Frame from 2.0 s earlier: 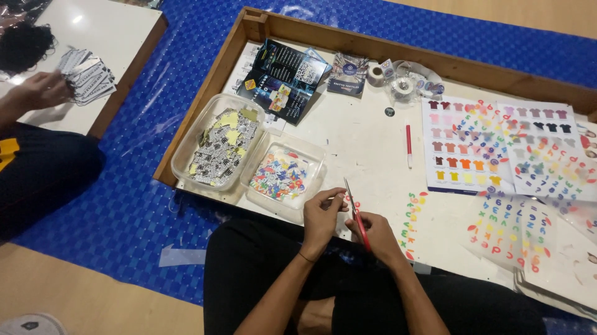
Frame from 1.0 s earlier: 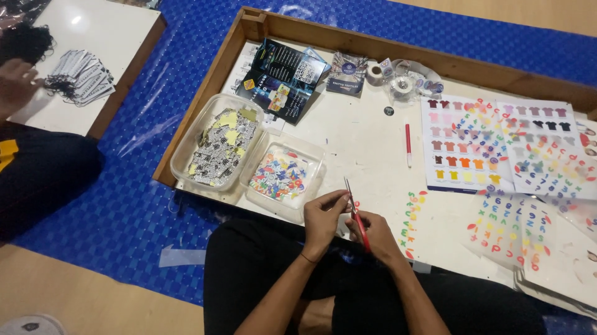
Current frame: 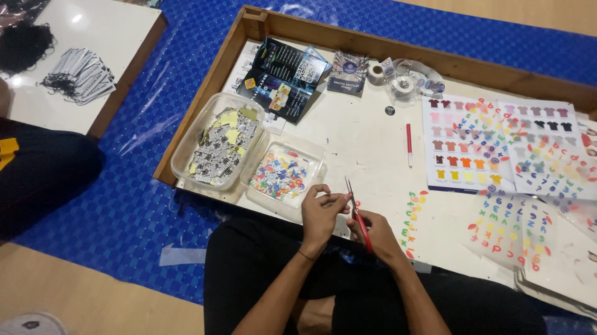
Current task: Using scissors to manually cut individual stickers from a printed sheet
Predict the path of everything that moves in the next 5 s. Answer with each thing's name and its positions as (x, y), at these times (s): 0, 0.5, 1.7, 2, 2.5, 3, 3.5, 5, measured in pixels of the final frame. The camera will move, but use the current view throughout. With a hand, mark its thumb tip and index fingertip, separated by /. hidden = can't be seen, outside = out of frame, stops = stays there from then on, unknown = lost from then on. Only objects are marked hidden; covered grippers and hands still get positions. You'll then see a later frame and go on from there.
small letter sticker: (349, 196) (349, 197) (345, 207) (345, 208) (346, 208) (352, 204) stops
left hand: (348, 197)/(330, 193) (347, 197)/(328, 193) (342, 209)/(328, 196) (341, 210)/(327, 196) (342, 210)/(328, 197) (350, 203)/(348, 198) stops
right hand: (345, 218)/(353, 232) (346, 221)/(356, 232) (349, 232)/(360, 242) (349, 232)/(360, 242) (347, 230)/(357, 242) (348, 220)/(351, 234) stops

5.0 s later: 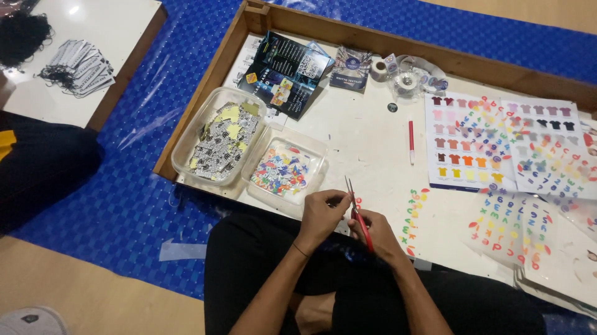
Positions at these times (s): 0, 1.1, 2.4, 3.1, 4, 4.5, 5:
red-handled scissors: (358, 215) (358, 215) (360, 216) (363, 211) (426, 208) (409, 202) (388, 203)
small letter sticker: (350, 197) (350, 197) (348, 200) (345, 199) (295, 158) hidden hidden
left hand: (350, 198)/(349, 197) (349, 198)/(348, 196) (346, 203)/(348, 205) (344, 201)/(346, 202) (292, 169)/(297, 156) (369, 213)/(361, 205) (362, 202)/(357, 195)
right hand: (346, 219)/(352, 229) (345, 217)/(350, 231) (349, 225)/(360, 233) (353, 217)/(359, 229) (408, 213)/(420, 232) (389, 204)/(403, 223) (369, 211)/(375, 207)

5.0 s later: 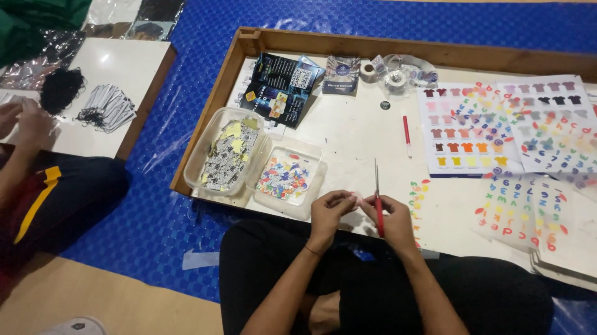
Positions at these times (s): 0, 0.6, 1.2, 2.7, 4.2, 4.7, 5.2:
red-handled scissors: (378, 198) (375, 200) (359, 212) stops
small red letter sticker: (358, 199) (357, 205) (347, 196) stops
right hand: (360, 207)/(366, 204) (361, 205)/(365, 204) (346, 215)/(355, 227) (343, 219)/(356, 235) stops

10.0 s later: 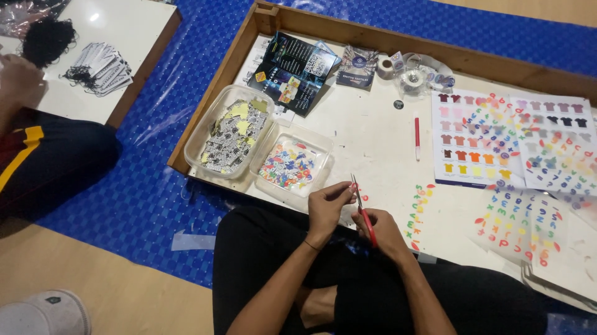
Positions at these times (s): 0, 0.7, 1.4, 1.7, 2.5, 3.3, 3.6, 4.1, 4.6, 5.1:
left hand: (354, 190)/(348, 182) (353, 191)/(349, 181) (354, 192)/(350, 181) (355, 191)/(350, 183) (352, 194)/(332, 184) (354, 198)/(333, 183) (353, 199)/(333, 183) (354, 199)/(344, 187) (355, 194)/(354, 193) (358, 194)/(358, 197)

